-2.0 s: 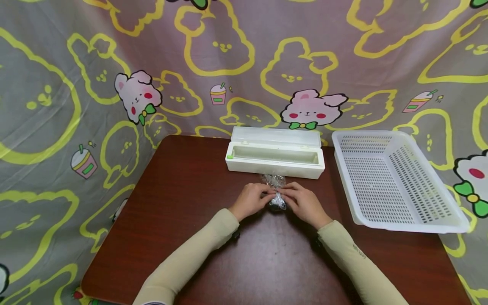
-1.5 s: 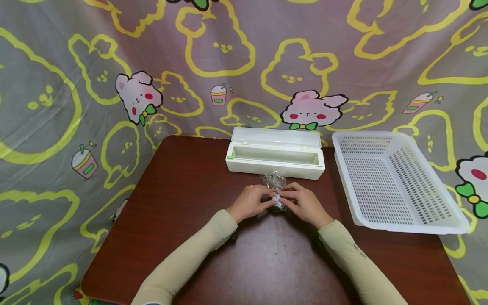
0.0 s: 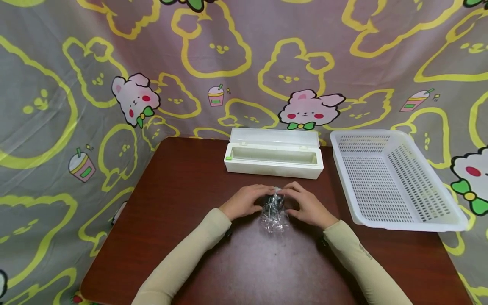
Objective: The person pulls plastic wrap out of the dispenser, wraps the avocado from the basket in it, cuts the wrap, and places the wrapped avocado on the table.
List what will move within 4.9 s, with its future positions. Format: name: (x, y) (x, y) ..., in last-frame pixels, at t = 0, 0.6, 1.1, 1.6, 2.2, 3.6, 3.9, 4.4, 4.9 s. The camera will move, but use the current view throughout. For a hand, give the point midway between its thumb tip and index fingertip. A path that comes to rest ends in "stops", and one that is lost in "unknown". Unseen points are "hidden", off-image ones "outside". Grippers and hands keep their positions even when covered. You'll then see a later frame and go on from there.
right hand: (281, 203) (278, 204) (278, 201) (278, 200) (277, 199) (276, 196) (277, 192) (276, 195) (275, 199)

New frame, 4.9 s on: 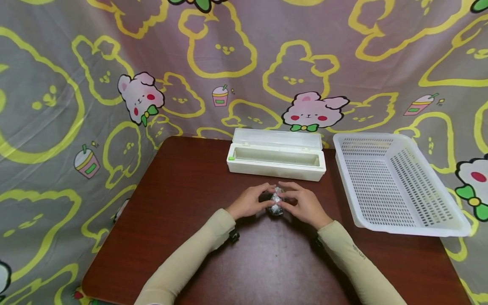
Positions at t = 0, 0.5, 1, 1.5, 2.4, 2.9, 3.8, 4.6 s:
right hand: (277, 199) (278, 199) (277, 195) (277, 196) (276, 191) (276, 192) (278, 191) (288, 165)

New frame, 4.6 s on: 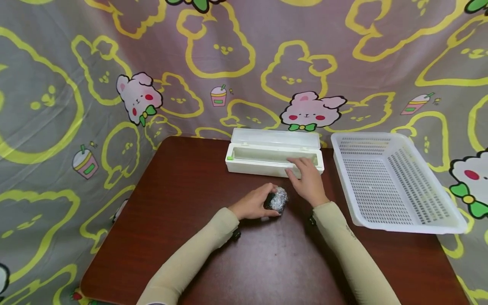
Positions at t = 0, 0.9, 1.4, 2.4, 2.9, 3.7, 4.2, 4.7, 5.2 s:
avocado in plastic wrap: (276, 201) (276, 201) (276, 202) (277, 203) (268, 196) (223, 156) (195, 147) (186, 147) (183, 151)
left hand: (278, 203) (278, 203) (278, 205) (280, 203) (273, 197) (226, 156) (198, 147) (188, 146) (185, 151)
right hand: (286, 164) (295, 150) stops

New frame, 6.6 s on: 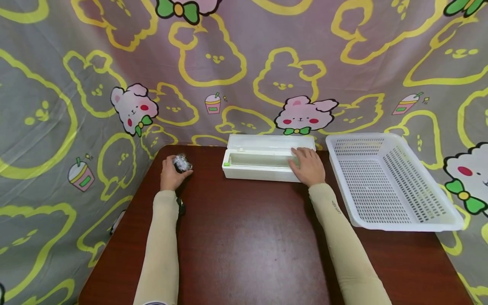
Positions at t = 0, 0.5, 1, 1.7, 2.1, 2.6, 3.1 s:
left hand: (182, 164) (183, 163) (183, 163) (184, 164) (185, 163) (189, 159) (209, 155)

